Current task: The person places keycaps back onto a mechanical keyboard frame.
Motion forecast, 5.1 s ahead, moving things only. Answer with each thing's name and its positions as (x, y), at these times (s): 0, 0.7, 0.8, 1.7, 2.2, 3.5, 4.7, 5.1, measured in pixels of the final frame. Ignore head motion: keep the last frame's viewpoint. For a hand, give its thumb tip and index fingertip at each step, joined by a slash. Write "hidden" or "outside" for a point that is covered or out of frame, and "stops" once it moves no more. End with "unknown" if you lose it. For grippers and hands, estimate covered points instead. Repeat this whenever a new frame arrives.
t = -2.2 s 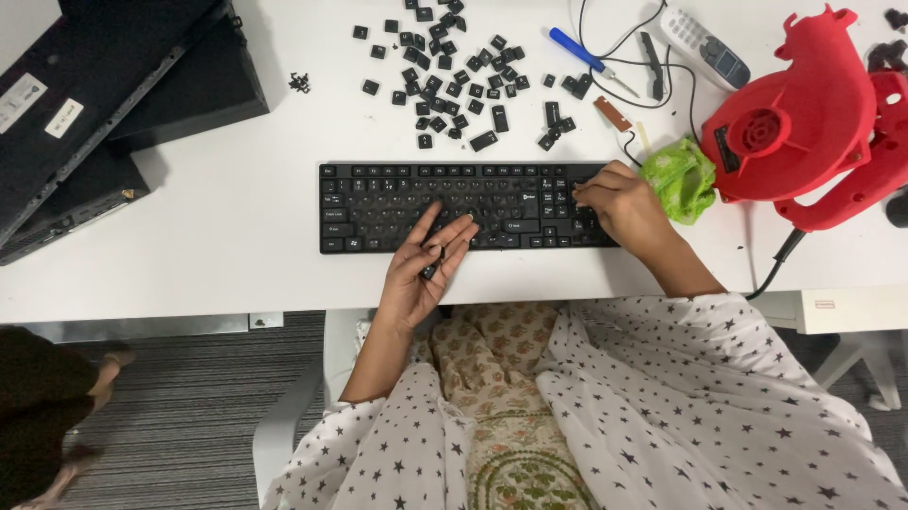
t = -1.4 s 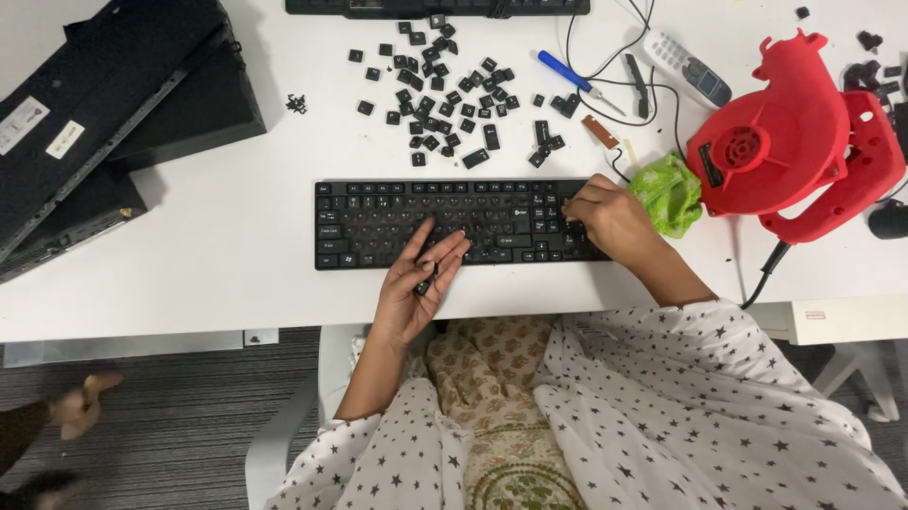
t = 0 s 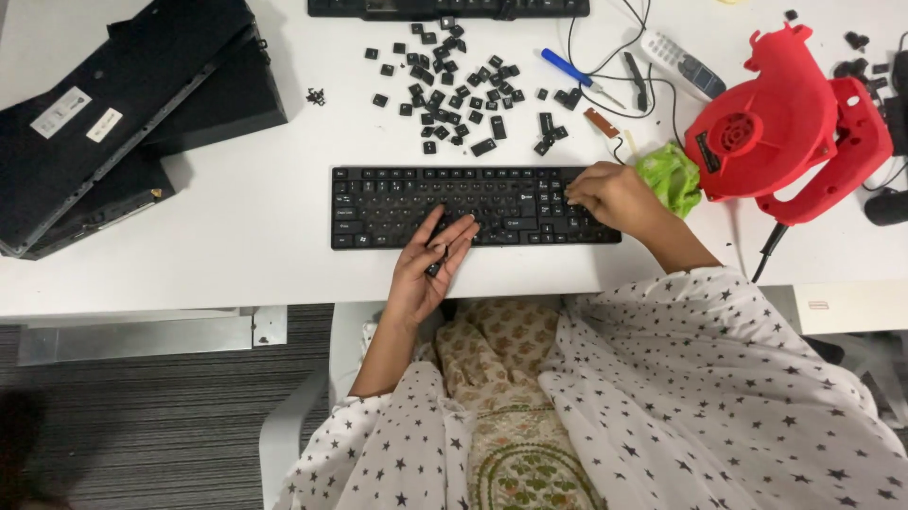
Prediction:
black square keycap: (433, 268) (430, 269) (430, 269) (431, 268) (450, 296) (463, 296) stops
left hand: (444, 249)/(442, 208) (440, 247)/(438, 209) (441, 247)/(439, 209) (443, 246)/(443, 207) (465, 279)/(468, 233) (444, 254)/(489, 244) (395, 250)/(484, 231) (390, 252)/(482, 230)
right hand: (576, 205)/(569, 199) (574, 205)/(569, 198) (574, 204)/(569, 198) (604, 196)/(604, 186) (543, 262)/(545, 247) (516, 255)/(516, 246) (523, 256)/(519, 239) (498, 272)/(495, 260)

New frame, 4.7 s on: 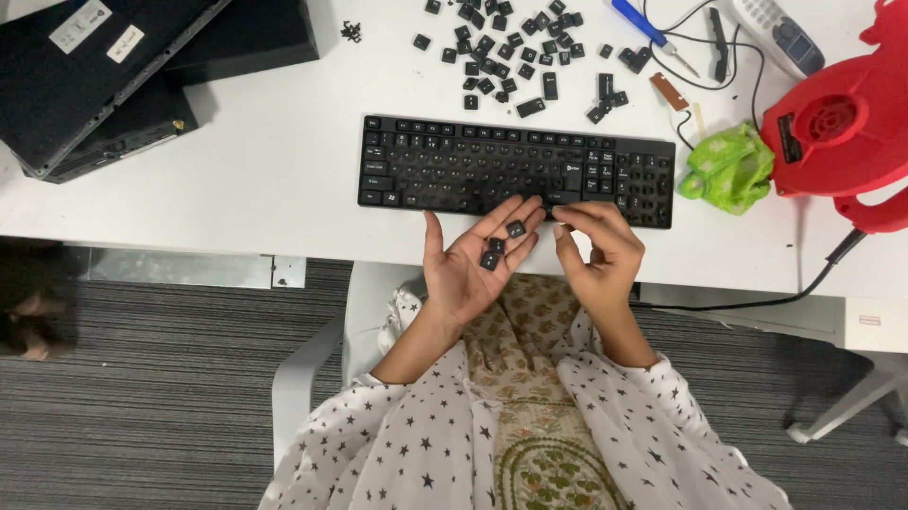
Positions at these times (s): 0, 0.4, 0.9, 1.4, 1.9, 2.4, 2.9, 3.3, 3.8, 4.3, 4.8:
black square keycap: (515, 228) (515, 227) (511, 222) (510, 230) (502, 228) (428, 221) (460, 219) (467, 221) (468, 243) (464, 217) (431, 210)
black square keycap: (495, 245) (496, 245) (490, 238) (492, 246) (484, 246) (418, 242) (447, 239) (452, 242) (452, 240) (452, 237) (420, 231)
black square keycap: (488, 261) (489, 259) (496, 263) (504, 266) (512, 262) (477, 274) (496, 242) (497, 247) (454, 279) (440, 272) (412, 266)
left hand: (422, 209)/(520, 197) (417, 210)/(517, 196) (414, 216)/(515, 192) (417, 219)/(512, 197) (407, 220)/(501, 196) (340, 232)/(425, 192) (370, 224)/(457, 188) (377, 225)/(465, 192) (388, 226)/(479, 193) (372, 224)/(465, 187) (337, 225)/(429, 181)
right hand: (559, 229)/(558, 210) (530, 243)/(529, 230) (483, 273)/(487, 257) (500, 269)/(510, 255) (508, 268)/(521, 236) (488, 273)/(481, 201) (505, 244)/(520, 172) (506, 249)/(530, 178) (457, 289)/(474, 212) (501, 248)/(544, 185) (566, 201)/(640, 150)

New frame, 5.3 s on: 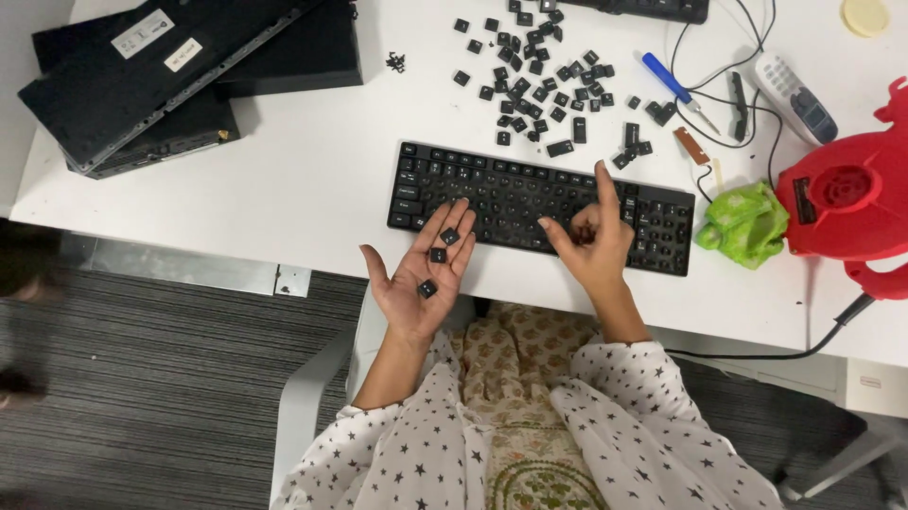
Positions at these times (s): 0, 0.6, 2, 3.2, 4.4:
left hand: (356, 243)/(448, 205) (389, 235)/(450, 203) (429, 231)/(438, 206) (438, 225)/(448, 199) (433, 231)/(442, 207)
right hand: (545, 214)/(603, 163) (512, 148)/(505, 121) (496, 104)/(515, 51) (498, 103)/(510, 48) (547, 111)/(566, 54)

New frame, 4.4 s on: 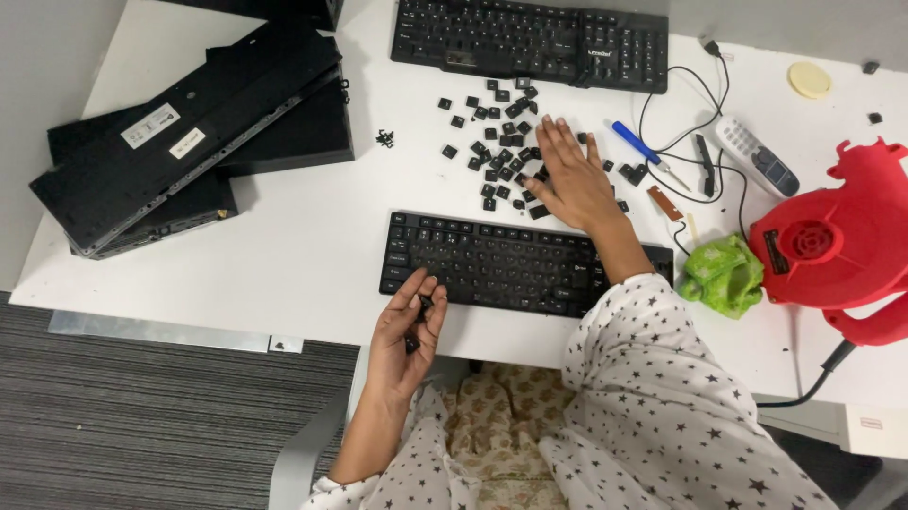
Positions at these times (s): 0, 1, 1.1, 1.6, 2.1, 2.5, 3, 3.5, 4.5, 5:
black square keycap: (424, 302) (430, 310) (429, 312) (426, 314) (411, 307) (432, 286) (439, 272) (437, 272) (437, 272) (474, 269)
black square keycap: hidden hidden hidden hidden hidden hidden (428, 288) (426, 288) (425, 290) (460, 288)
black square keycap: (410, 343) (415, 351) (414, 351) (412, 354) (399, 348) (417, 327) (422, 318) (420, 316) (418, 318) (448, 321)
black square keycap: hidden hidden hidden hidden (589, 175) (502, 238) (485, 241) (482, 241) (482, 234) hidden
left hand: (416, 299)/(425, 273) (421, 307)/(429, 282) (421, 308)/(429, 283) (416, 309)/(425, 284) (400, 304)/(408, 279) (422, 283)/(429, 258) (420, 273)/(436, 243) (416, 272)/(435, 244) (361, 275)/(436, 245) (368, 280)/(474, 242)
right hand: (523, 180)/(537, 128) (606, 205)/(607, 195) (600, 199)/(600, 187) (604, 171)/(600, 157) (593, 181)/(592, 167) (501, 243)/(504, 231) (484, 248)/(485, 239) (490, 246)/(481, 239) (486, 242)/(489, 237) (481, 297)/(470, 284)

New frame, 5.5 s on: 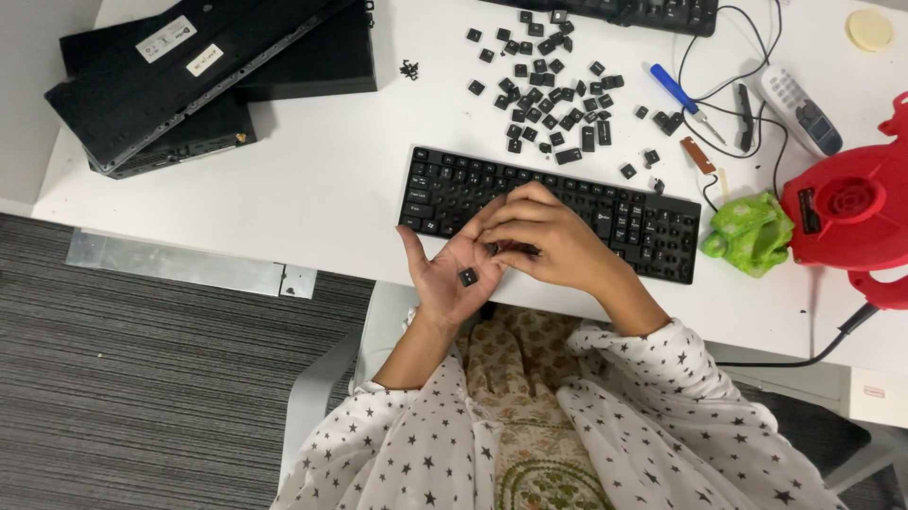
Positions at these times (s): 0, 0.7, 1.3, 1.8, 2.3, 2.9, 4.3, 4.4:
black square keycap: (472, 212) (451, 206) (461, 211) (458, 212) (459, 213) (471, 218) (532, 233) (532, 237)
black square keycap: (491, 248) (515, 188) (516, 188) (512, 190) (514, 189) (524, 179) hidden hidden
black square keycap: (467, 276) (426, 260) (434, 261) (432, 260) (434, 261) (444, 266) (490, 284) (489, 287)
left hand: (390, 229)/(502, 203) (344, 223)/(449, 179) (356, 222)/(459, 186) (356, 223)/(460, 186) (357, 225)/(460, 187) (367, 225)/(472, 191) (410, 229)/(533, 206) (412, 234)/(534, 211)
right hand: (496, 263)/(488, 242) (512, 197)/(520, 177) (513, 196)/(519, 178) (509, 199)/(514, 184) (509, 195)/(514, 186) (527, 189)/(523, 174) (523, 276)/(519, 262) (508, 295)/(501, 279)

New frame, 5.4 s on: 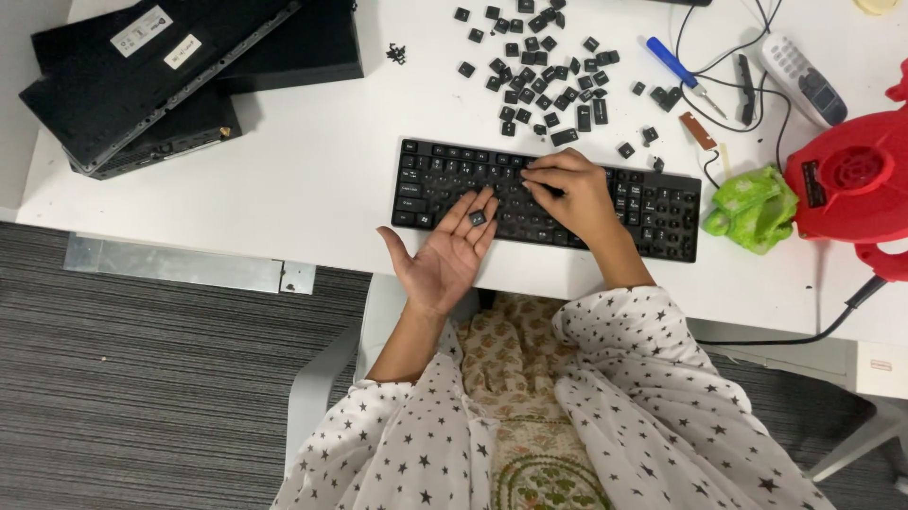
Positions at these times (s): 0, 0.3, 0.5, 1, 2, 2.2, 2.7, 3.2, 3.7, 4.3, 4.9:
black square keycap: (477, 218) (477, 218) (478, 218) (477, 218) (475, 217) (476, 218) (473, 221) (475, 221) (477, 219) (474, 223) (630, 218)
left hand: (372, 228)/(476, 192) (373, 228)/(475, 193) (373, 228)/(475, 193) (374, 229)/(476, 194) (372, 228)/(472, 193) (372, 228)/(473, 193) (370, 229)/(472, 195) (371, 229)/(474, 195) (374, 225)/(477, 195) (376, 230)/(477, 199) (460, 244)/(492, 207)
right hand: (526, 185)/(523, 171) (527, 183)/(524, 170) (526, 184)/(523, 171) (525, 181)/(524, 172) (538, 181)/(524, 176) (541, 182)/(524, 178) (539, 179)/(523, 175) (537, 180)/(529, 183) (551, 192)/(546, 183) (485, 242)/(472, 225) (627, 221)/(638, 210)

